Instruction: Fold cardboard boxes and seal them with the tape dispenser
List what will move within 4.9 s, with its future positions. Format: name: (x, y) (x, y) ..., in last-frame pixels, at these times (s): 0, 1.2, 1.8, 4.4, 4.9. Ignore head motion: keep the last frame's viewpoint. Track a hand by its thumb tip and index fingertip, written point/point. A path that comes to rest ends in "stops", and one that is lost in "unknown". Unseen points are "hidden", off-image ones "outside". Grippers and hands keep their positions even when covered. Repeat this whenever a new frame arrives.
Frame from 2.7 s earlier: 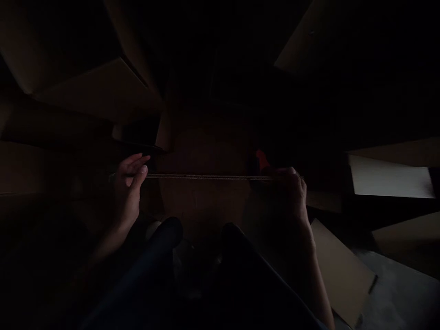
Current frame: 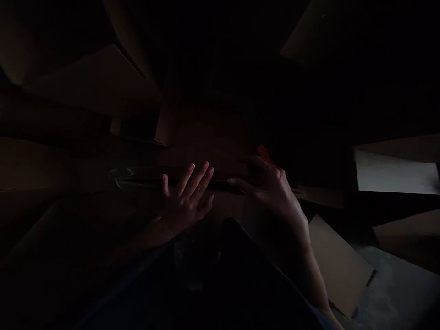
small brown cardboard box: (217, 188) (212, 194) (212, 191) (215, 173) (214, 173)
left hand: (212, 194)/(215, 173) (217, 225)/(215, 221) (187, 198)/(195, 175) (153, 153)/(168, 159) (155, 155)/(172, 159)
right hand: (227, 179)/(237, 157) (239, 171)/(237, 173) (231, 179)/(227, 176) (278, 160)/(264, 138) (264, 164)/(269, 137)

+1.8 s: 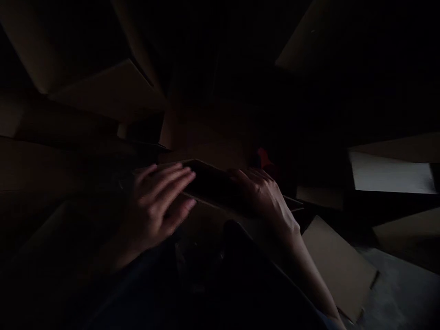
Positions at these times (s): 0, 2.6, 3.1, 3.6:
small brown cardboard box: (214, 190) (217, 174) stops
left hand: (192, 196)/(200, 175) (158, 155)/(171, 161) (160, 157)/(176, 161) unknown
right hand: (232, 179)/(228, 177) (277, 161)/(263, 140) (263, 165)/(267, 140) (249, 163)/(254, 138)

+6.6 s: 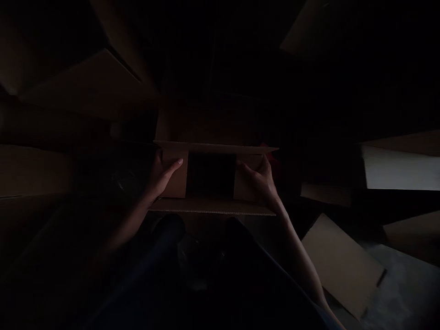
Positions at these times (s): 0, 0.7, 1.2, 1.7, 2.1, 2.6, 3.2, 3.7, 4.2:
left hand: (184, 157)/(173, 150) (182, 156)/(173, 150) (179, 154)/(172, 152) (146, 161)/(146, 151) (201, 210)/(192, 202) (205, 207)/(191, 205) (214, 200)/(188, 209) (214, 197)/(188, 207) (218, 199)/(189, 207)
right hand: (236, 161)/(246, 151) (240, 157)/(246, 145) (240, 157)/(246, 147) (239, 156)/(245, 147) (240, 156)/(246, 145) (239, 156)/(245, 146) (239, 156)/(245, 148) (239, 156)/(245, 146) (279, 183)/(278, 154)

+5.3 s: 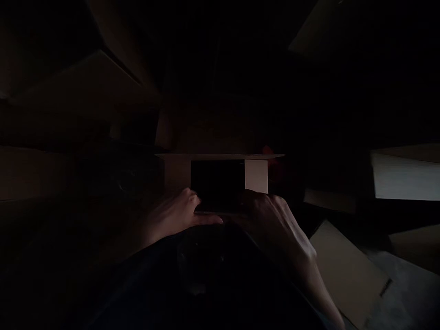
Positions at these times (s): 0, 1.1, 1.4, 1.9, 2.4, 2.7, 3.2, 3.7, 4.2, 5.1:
left hand: (222, 215)/(203, 214) (214, 177)/(201, 184) (208, 169)/(200, 179) (204, 177)/(201, 176) (229, 201)/(215, 154) (229, 202)/(216, 157) (222, 212)/(221, 161) (221, 210)/(217, 163) (221, 208)/(215, 169) (225, 212)/(208, 175)
right hand: (228, 206)/(244, 215) (232, 175)/(238, 184) (236, 168)/(236, 171) (236, 174)/(250, 149) (241, 167)/(246, 145) (243, 166)/(244, 147) (243, 166)/(247, 153) (243, 167)/(245, 154) (246, 168)/(246, 158) (241, 172)/(245, 184)

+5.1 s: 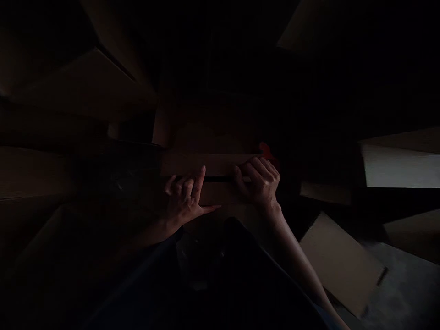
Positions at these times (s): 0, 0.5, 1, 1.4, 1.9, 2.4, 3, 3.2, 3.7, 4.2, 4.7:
left hand: (223, 206)/(204, 168) (224, 204)/(208, 165) (225, 205)/(208, 167) (224, 204)/(209, 163) (224, 204)/(210, 163) (225, 206)/(213, 164) (166, 155)/(173, 150) (167, 156)/(174, 150) (172, 158)/(174, 150) (170, 159)/(174, 157) (171, 159)/(175, 159)
right hand: (236, 165)/(240, 178) (224, 166)/(231, 150) (221, 170)/(226, 146) (222, 168)/(226, 145) (222, 163)/(230, 150) (223, 162)/(230, 153) (223, 161)/(230, 152) (223, 162)/(230, 151) (222, 169)/(227, 147) (222, 172)/(226, 148) (217, 158)/(231, 159)

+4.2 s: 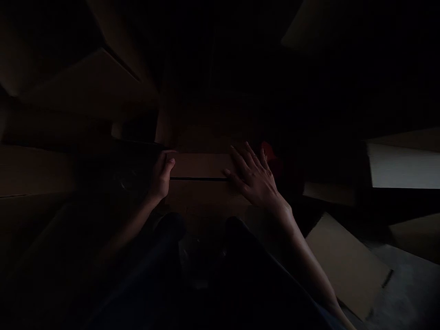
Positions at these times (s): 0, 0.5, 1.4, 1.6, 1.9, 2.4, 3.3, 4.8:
left hand: (172, 158)/(176, 156) (173, 158)/(177, 158) (181, 161)/(178, 153) (182, 163)/(178, 152) (182, 166)/(172, 149) (186, 168)/(190, 155) (180, 169)/(187, 156) (219, 214)/(214, 187)
right hand: (224, 171)/(228, 147) (220, 157)/(233, 159) (216, 151)/(222, 155) (216, 151)/(222, 155) (218, 150)/(222, 154) (217, 151)/(222, 157) (215, 157)/(214, 146) (216, 157)/(216, 147)

